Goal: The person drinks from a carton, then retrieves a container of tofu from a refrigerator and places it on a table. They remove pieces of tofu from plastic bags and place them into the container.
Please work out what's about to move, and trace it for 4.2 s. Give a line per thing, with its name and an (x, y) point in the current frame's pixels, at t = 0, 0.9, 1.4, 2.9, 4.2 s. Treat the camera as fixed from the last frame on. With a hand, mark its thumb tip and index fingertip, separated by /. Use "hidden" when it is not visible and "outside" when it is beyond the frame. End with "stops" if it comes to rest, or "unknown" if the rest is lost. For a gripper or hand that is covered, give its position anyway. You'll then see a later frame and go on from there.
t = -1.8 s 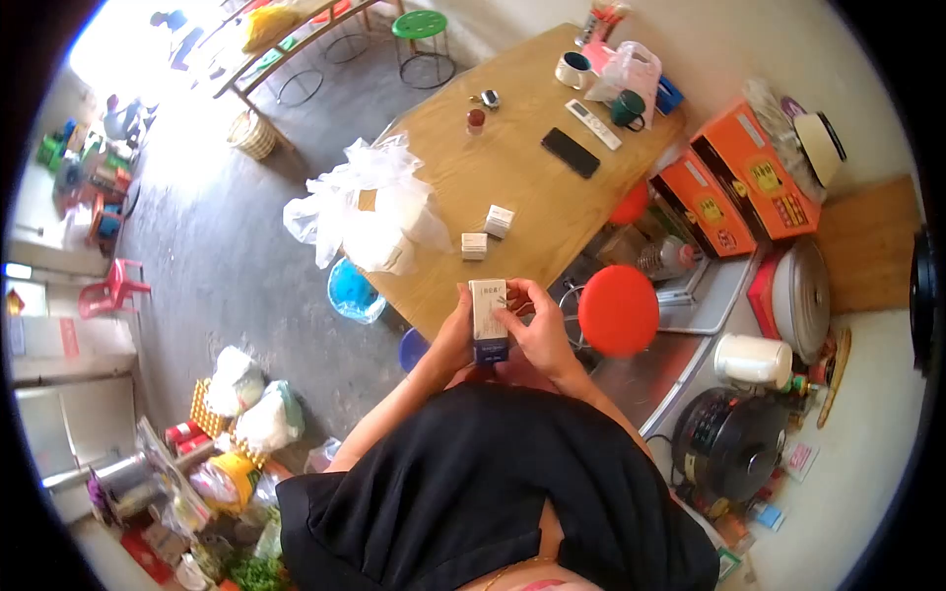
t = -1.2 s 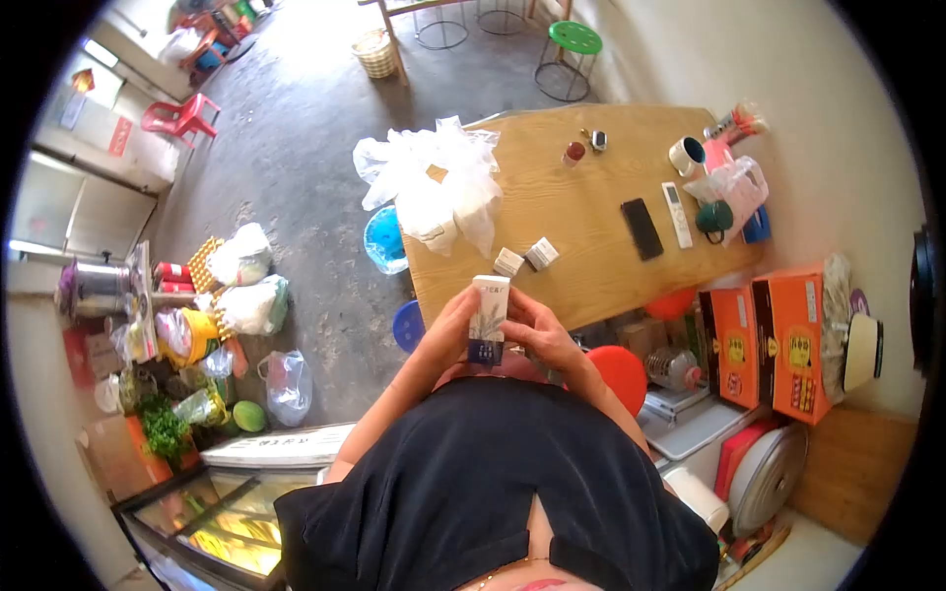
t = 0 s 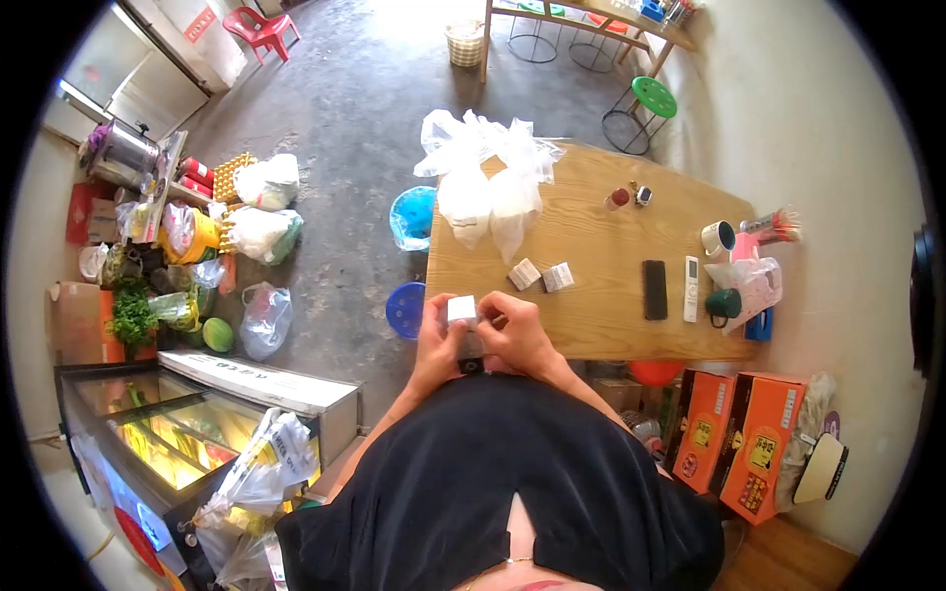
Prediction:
white and blue drink carton: (464, 328) (432, 277) (467, 304) hidden hidden
white drinking straw: hidden (651, 305) (542, 298) (507, 316) (439, 301)
clear plastic straw wrapper: hidden (649, 303) (536, 297) (504, 315) (434, 285)
left hand: (464, 315)/(457, 294) (437, 283)/(428, 251) (465, 309)/(472, 279) (504, 316)/(501, 311) (430, 282)/(438, 290)
right hand: (482, 318)/(484, 310) (680, 308)/(677, 301) (572, 300)/(577, 290) (521, 313)/(521, 308) (448, 308)/(454, 308)

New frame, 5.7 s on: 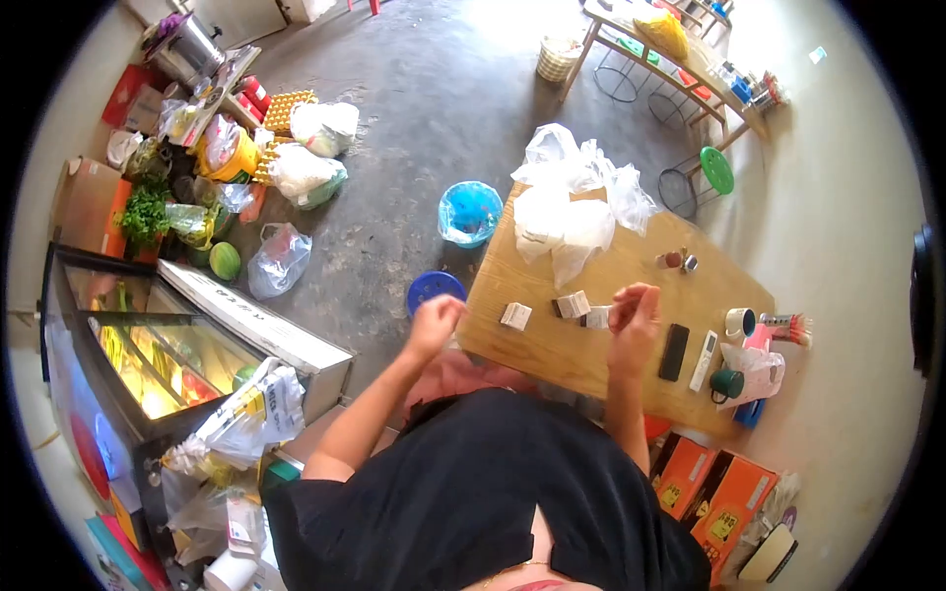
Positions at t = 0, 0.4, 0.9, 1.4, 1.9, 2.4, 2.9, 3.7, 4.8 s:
white and blue drink carton: (514, 316) (514, 316) (518, 317) (542, 327) (565, 346) (570, 359) (564, 353) (556, 353) (594, 366)
white drinking straw: hidden (570, 365) (548, 329) (582, 347) (604, 367) (599, 362) (595, 360) hidden hidden
left hand: (458, 302)/(463, 306) (465, 175)/(460, 170) (524, 331)/(525, 301) (544, 348)/(545, 315) (565, 366)/(565, 326) (565, 378)/(568, 341) (569, 370)/(564, 332) (566, 363)/(556, 327) (592, 389)/(591, 326)
right hand: (655, 288)/(632, 289) (567, 363)/(563, 358) (546, 324)/(546, 319) (572, 346)/(578, 336) (597, 360)/(604, 358) (591, 364)/(596, 360) (587, 363)/(596, 349) (584, 360)/(588, 344) (611, 390)/(618, 383)

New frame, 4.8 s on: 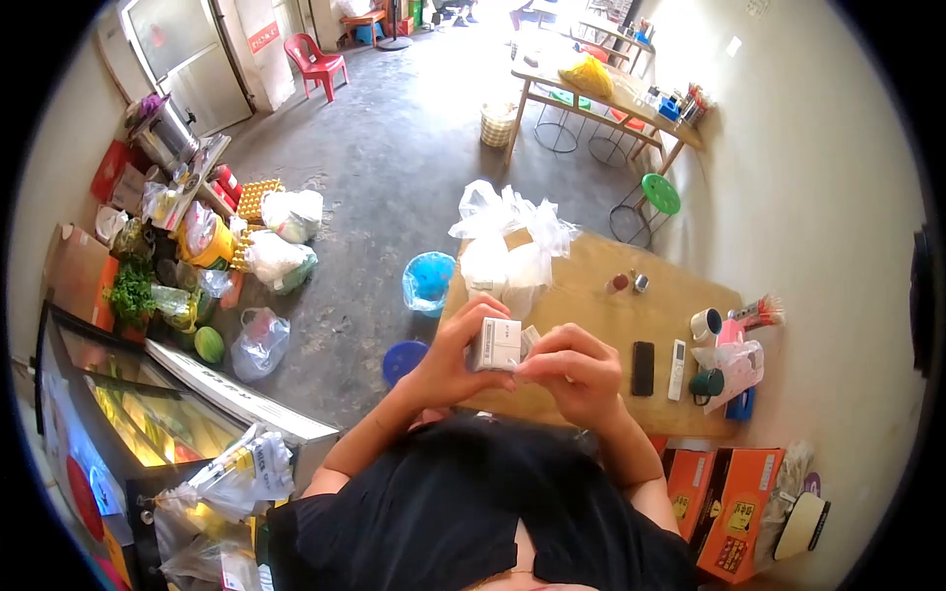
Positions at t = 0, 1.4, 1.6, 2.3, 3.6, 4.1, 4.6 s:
white and blue drink carton: (497, 344) (521, 462) (535, 442) (546, 434) (459, 414) (500, 347) (498, 346)
white and blue drink carton: (557, 344) (557, 344) (557, 344) (539, 336) (528, 340) (560, 363) (532, 413)
white and blue drink carton: (529, 338) (529, 338) (529, 338) (529, 338) (516, 343) (551, 367) (524, 423)
white drinking straw: hidden (536, 520) (551, 496) (580, 478) (498, 452) (516, 357) (523, 347)
left hand: (520, 381)/(506, 326) (543, 443)/(552, 414) (551, 429)/(555, 401) (568, 418)/(562, 385) (480, 421)/(454, 370) (514, 351)/(496, 333) (488, 376)/(461, 359)
right hand: (527, 370)/(527, 360) (596, 329)/(604, 316) (559, 352)/(584, 324) (528, 333)/(545, 308) (522, 344)/(533, 319) (560, 364)/(565, 346) (532, 419)/(523, 402)

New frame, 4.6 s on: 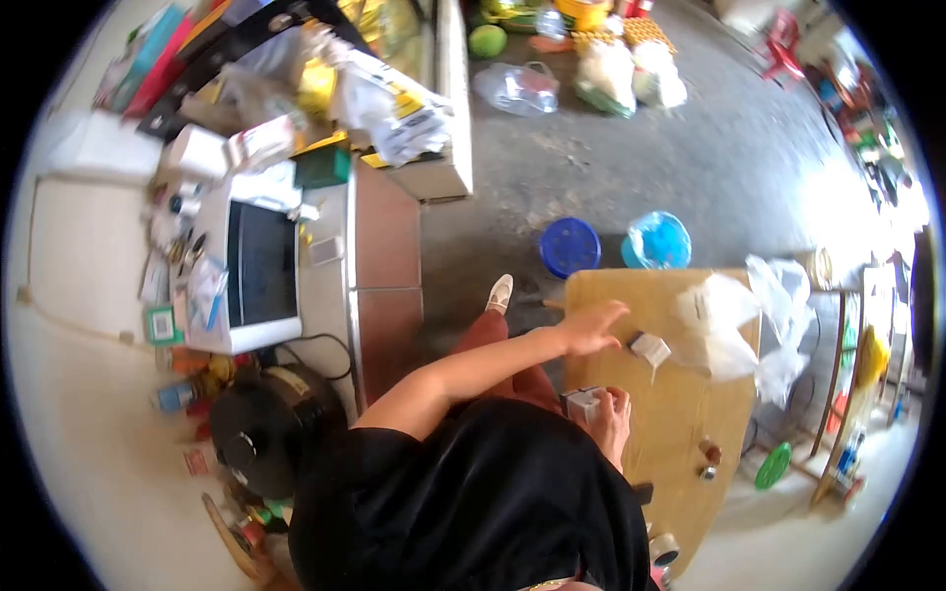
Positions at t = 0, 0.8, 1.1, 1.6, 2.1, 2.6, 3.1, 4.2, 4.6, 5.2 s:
white and blue drink carton: (588, 406) (482, 326) (495, 330) (480, 306) (424, 240) (394, 245) (370, 250) hidden hidden hidden
white and blue drink carton: (578, 402) (485, 329) (498, 333) (484, 314) (422, 243) (396, 240) (374, 237) (379, 238) (376, 238) (369, 213)
brown cabinet door: (389, 229) (373, 224) (389, 212) (428, 172) stops
left hand: (615, 344)/(628, 310) (352, 271)/(352, 260) (383, 268)/(391, 248) (470, 175)/(478, 181) (440, 319)/(429, 308) (445, 328)/(434, 319) (450, 329)/(440, 319) (449, 337)/(441, 327) stops
right hand: (580, 408)/(599, 393) (497, 339)/(505, 316) (506, 343)/(515, 320) (487, 318)/(496, 298) (421, 241)/(438, 237) (363, 249)/(367, 227) (377, 266)/(377, 246) (373, 246)/(382, 240) (372, 234)/(389, 220) (402, 218)/(407, 203)

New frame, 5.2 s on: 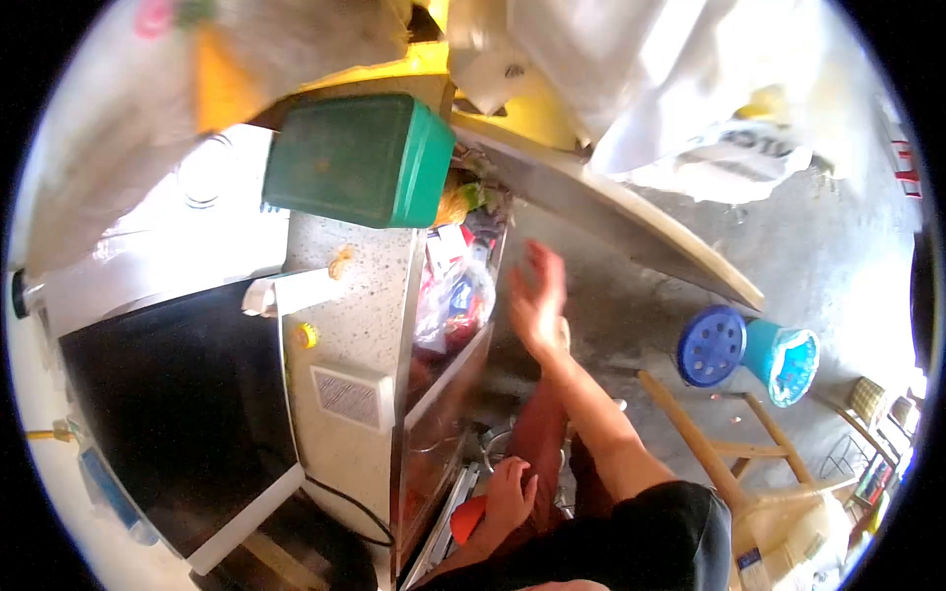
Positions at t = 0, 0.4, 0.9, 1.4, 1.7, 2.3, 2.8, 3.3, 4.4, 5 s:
brown cabinet door: (613, 214) (582, 238) (495, 298) stops
left hand: (535, 474)/(527, 462) (551, 492)/(543, 473) (512, 451)/(501, 415) (578, 399)/(569, 376) (623, 393)/(611, 379) (642, 416)/(633, 401) (656, 413)/(643, 403) (636, 421)/(619, 411) unknown
right hand: (517, 268)/(534, 241) (693, 341)/(687, 332) (649, 550)/(648, 535) outside (748, 578)/(775, 581) unknown

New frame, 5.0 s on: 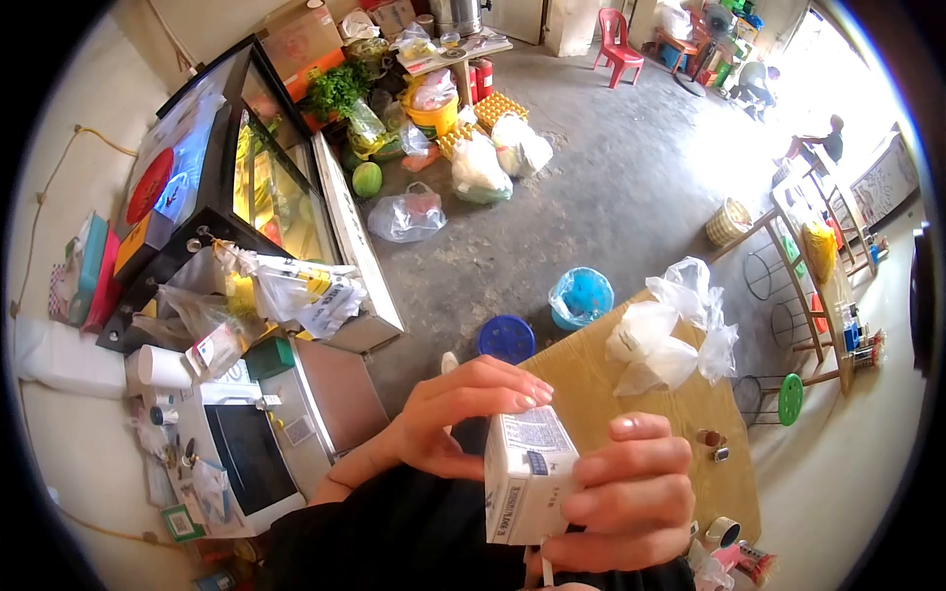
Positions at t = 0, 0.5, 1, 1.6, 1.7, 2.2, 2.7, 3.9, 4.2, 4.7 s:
white and blue drink carton: (528, 476) (529, 470) (538, 473) (534, 479) (533, 481) (535, 496) (536, 499) (543, 498) stops
white drinking straw: (547, 572) (554, 576) (564, 580) (561, 584) (560, 586) outside outside outside outside outside
right hand: (547, 526)/(556, 533) (522, 540)/(545, 560) (550, 562)/(572, 566) (548, 567)/(572, 571) (545, 570)/(569, 573) (546, 574)/(579, 578) (547, 585)/(583, 589) (566, 578)/(590, 583) (573, 571)/(598, 575) (565, 561)/(581, 571)

